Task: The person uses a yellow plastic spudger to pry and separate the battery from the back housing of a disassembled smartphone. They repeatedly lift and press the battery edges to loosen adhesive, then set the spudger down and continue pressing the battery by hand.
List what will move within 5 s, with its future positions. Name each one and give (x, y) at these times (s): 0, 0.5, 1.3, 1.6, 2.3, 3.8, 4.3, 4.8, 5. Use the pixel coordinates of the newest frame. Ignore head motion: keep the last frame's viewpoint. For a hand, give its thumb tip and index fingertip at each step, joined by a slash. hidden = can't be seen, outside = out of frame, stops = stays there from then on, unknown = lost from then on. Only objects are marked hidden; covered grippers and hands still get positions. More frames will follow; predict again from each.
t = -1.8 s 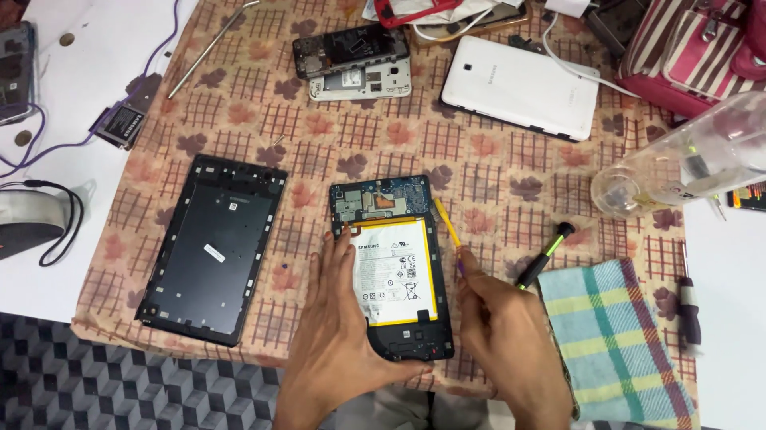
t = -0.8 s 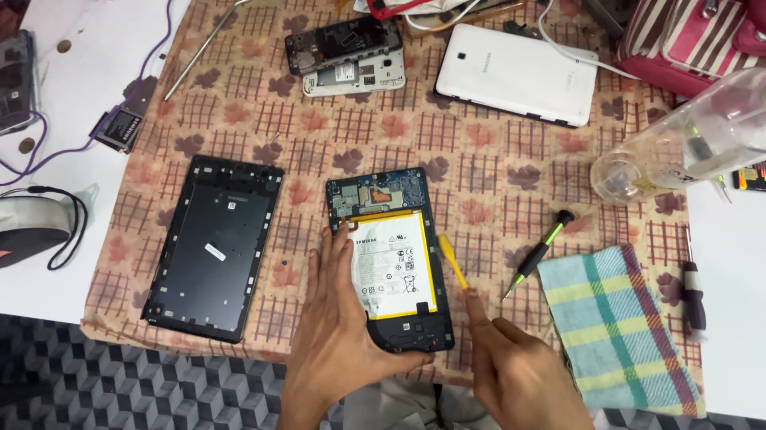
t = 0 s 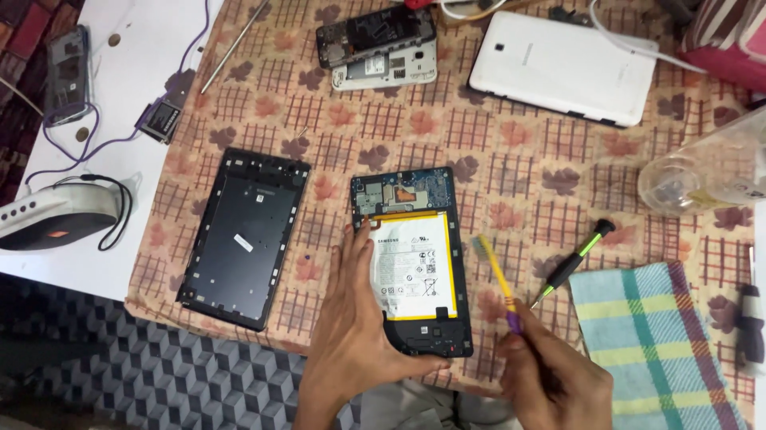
yellow and purple toothbrush: (511, 308) (481, 302) (480, 289) (570, 276) (598, 280) (502, 262) (501, 260) (506, 259) (510, 263)
black and green screwdriver: (571, 264) (571, 264) (571, 264) (571, 264) (549, 272) (508, 254) stops
left hand: (442, 363)/(362, 236) (437, 364)/(362, 239) (433, 366)/(357, 244) (434, 368)/(356, 244) (433, 366)/(360, 241) (430, 350)/(379, 244) (429, 344)/(372, 238) stops
right hand: (518, 346)/(518, 308) (494, 330)/(484, 303) (485, 312)/(483, 282) (550, 300)/(552, 296) (508, 266)/(519, 249) (481, 248)/(492, 231) (479, 244)/(486, 229) (484, 244)/(490, 224) (487, 249)/(495, 229)

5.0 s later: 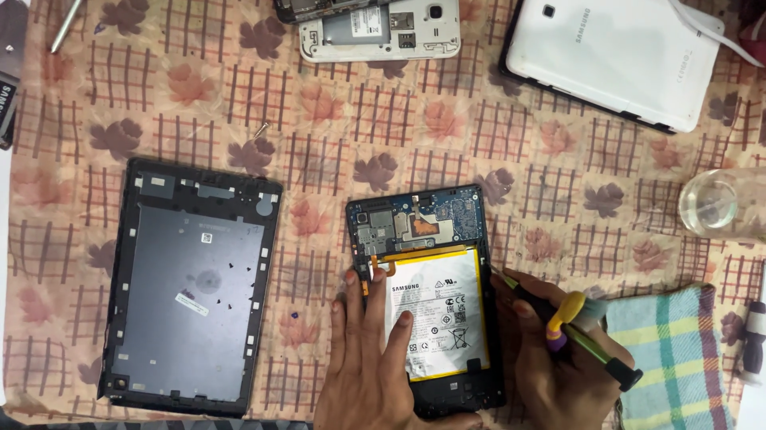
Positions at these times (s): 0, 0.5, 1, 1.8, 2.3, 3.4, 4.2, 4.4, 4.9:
yellow and purple toothbrush: (557, 328) (613, 268) (531, 313) (515, 320) (562, 304) (504, 318) (530, 290) (502, 303) (506, 296)
black and green screwdriver: (569, 330) (629, 272) (582, 267) stops
left hand: (475, 420)/(401, 307) (474, 417)/(400, 301) (463, 407)/(393, 301) (463, 403)/(394, 301) (462, 406)/(390, 302) (463, 402)/(392, 297) (462, 394)/(391, 294) stops
right hand: (526, 306)/(533, 283) (586, 276)/(588, 280) (529, 346)/(536, 311) (528, 366)/(514, 318) (563, 352)/(562, 323) (514, 356)/(500, 313) (529, 327)/(534, 287) (510, 344)/(504, 299) (515, 338)/(508, 295)

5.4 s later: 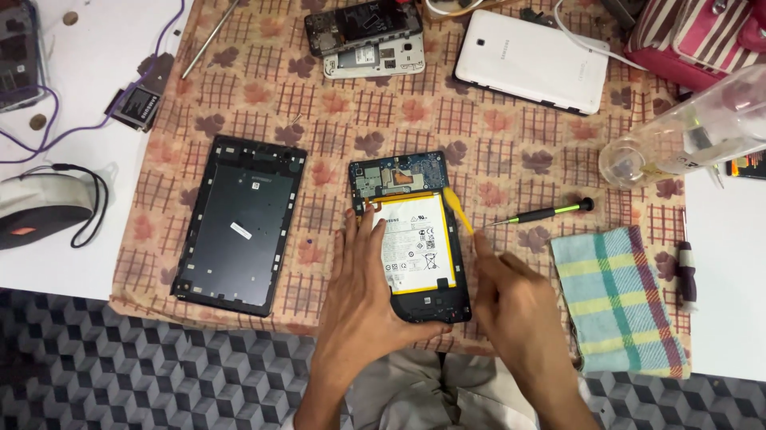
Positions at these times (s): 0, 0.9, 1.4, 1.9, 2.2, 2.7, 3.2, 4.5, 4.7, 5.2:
yellow and purple toothbrush: (478, 239) (486, 284) (482, 233) (473, 242) (468, 228) (458, 235) (459, 244) (478, 240) (476, 240) (487, 272)
right hand: (487, 282)/(478, 246) (496, 317)/(486, 276) (490, 271)/(486, 240) (477, 278)/(471, 258) (477, 288)/(471, 243) (471, 286)/(464, 234) (469, 287)/(460, 241) (484, 272)/(472, 232) (482, 272)/(472, 245) (487, 302)/(483, 259)

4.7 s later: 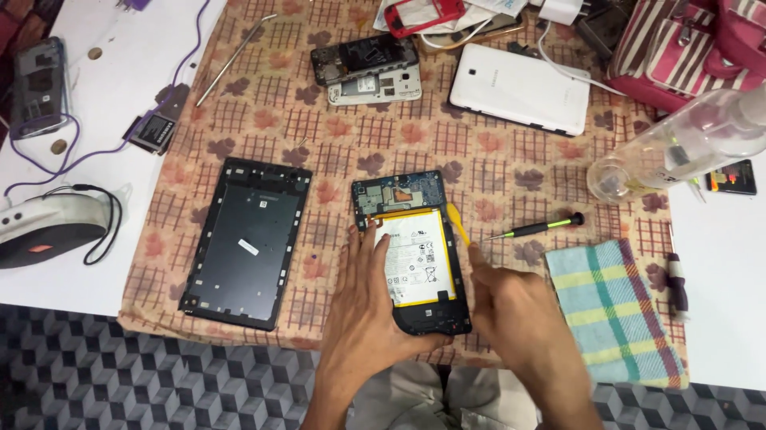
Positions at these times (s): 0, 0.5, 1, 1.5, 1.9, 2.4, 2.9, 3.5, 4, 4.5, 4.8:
yellow and purple toothbrush: (474, 252) (486, 284) (489, 324) (472, 289) (472, 295) (477, 337) (479, 333) (495, 325) (483, 289) (484, 289) (483, 302)
left hand: (443, 340)/(380, 231) (445, 338)/(380, 233) (442, 338)/(379, 232) (439, 339)/(377, 235) (437, 340)/(377, 234) (438, 346)/(378, 235) (437, 344)/(375, 237) (447, 379)/(447, 354) (451, 414)/(452, 411) outside outside/(450, 429)
right hand: (480, 283)/(470, 257) (486, 312)/(482, 271) (494, 361)/(488, 319) (484, 335)/(474, 289) (485, 339)/(473, 295) (493, 380)/(481, 338) (491, 365)/(477, 335) (501, 353)/(498, 341) (496, 340)/(487, 291) (499, 341)/(488, 295) (497, 353)/(487, 305)

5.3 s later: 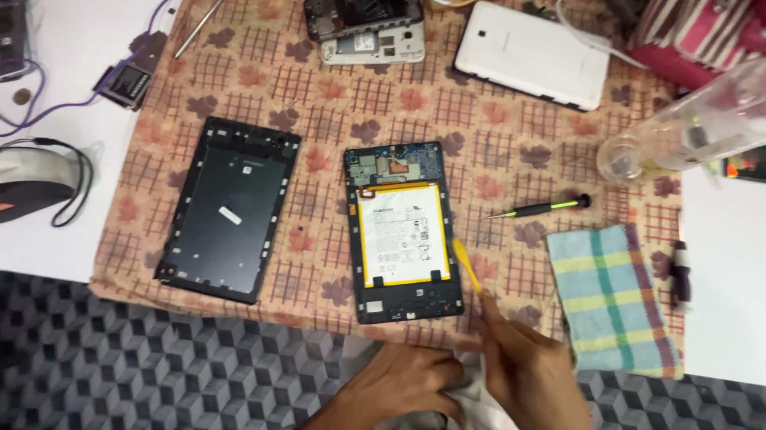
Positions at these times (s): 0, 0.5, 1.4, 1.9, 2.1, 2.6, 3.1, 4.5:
yellow and purple toothbrush: (482, 295) (483, 293) (474, 278) (474, 302) (479, 338) (489, 352) (491, 350) (476, 232)
left hand: (450, 422)/(443, 389) (281, 369)/(220, 261) (432, 321)/(361, 209) (433, 317)/(357, 208) (432, 318)/(356, 208) (430, 316)/(359, 207) (430, 319)/(359, 205) (435, 311)/(368, 192)
right hand: (488, 334)/(483, 294) (493, 326)/(495, 304) (481, 322)/(478, 282) (483, 347)/(482, 312) (485, 373)/(483, 336) (493, 382)/(491, 351) (493, 375)/(497, 343) (477, 265)/(475, 234)

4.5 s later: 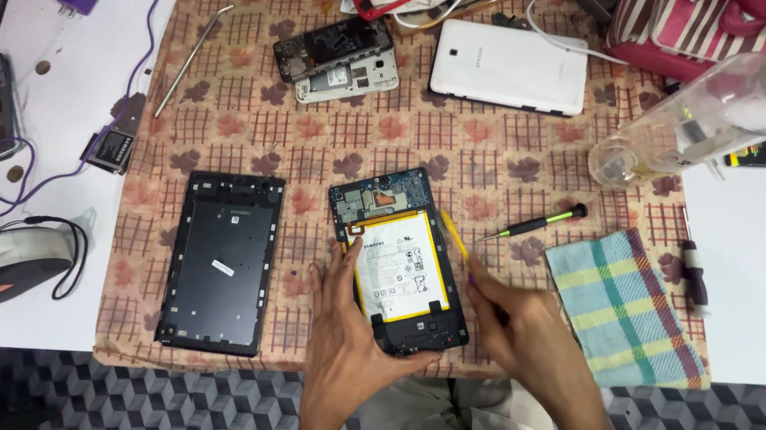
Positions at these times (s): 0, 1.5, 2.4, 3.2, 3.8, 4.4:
yellow and purple toothbrush: (469, 263) (479, 253) (513, 340) (480, 301) (464, 269) (462, 263)
right hand: (474, 298)/(469, 265) (481, 287)/(471, 252) (524, 373)/(508, 331) (487, 346)/(479, 292) (480, 314)/(464, 268) (474, 299)/(460, 264)

